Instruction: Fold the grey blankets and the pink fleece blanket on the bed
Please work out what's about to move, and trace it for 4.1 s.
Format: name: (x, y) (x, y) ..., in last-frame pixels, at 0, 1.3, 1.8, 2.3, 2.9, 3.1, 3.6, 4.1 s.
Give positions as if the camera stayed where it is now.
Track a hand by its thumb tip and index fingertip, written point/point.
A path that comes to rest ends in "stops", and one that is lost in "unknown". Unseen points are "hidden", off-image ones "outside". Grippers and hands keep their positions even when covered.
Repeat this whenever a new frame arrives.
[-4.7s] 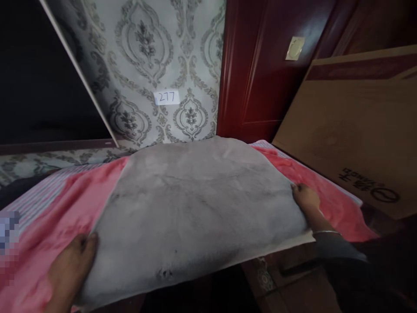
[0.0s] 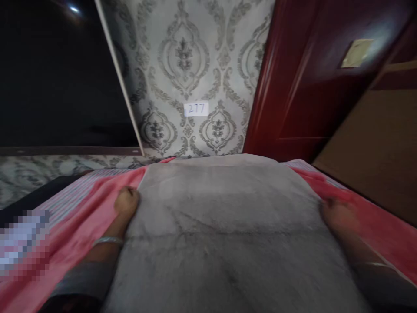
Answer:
grey fleece blanket: (231, 233) (224, 221) (224, 213) (225, 216) (221, 216) stops
left hand: (133, 190)/(132, 189) (173, 181)/(173, 174) (157, 176)/(156, 169) unknown
right hand: (325, 199)/(328, 202) (255, 185)/(254, 177) (258, 184)/(258, 176) stops

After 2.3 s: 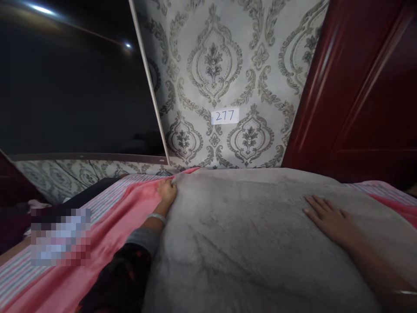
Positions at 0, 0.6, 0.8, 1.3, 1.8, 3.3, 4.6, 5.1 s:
grey fleece blanket: (257, 243) (254, 246) (255, 244) (253, 247) (254, 245) (254, 247) (243, 245) (239, 242)
right hand: (307, 209)/(307, 197) (308, 210)/(307, 198) (308, 209)/(306, 198) (307, 209)/(307, 198) (307, 209)/(306, 198) (307, 209)/(306, 198) (330, 201)/(332, 194) outside

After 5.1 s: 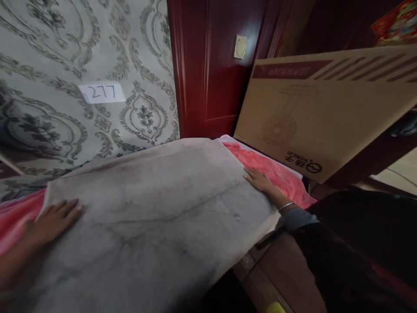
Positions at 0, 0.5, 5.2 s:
grey fleece blanket: (163, 213) (176, 221) (179, 217)
right hand: (245, 176)/(244, 169) (260, 194)/(259, 185) unknown

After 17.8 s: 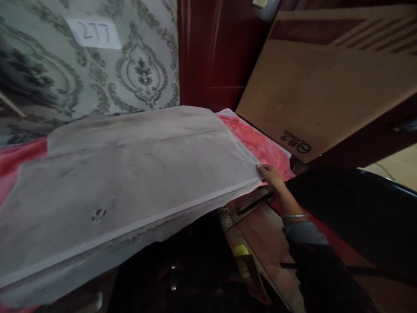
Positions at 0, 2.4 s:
grey fleece blanket: (140, 178) (170, 182)
right hand: (254, 165)/(257, 171) (201, 196)/(205, 191)

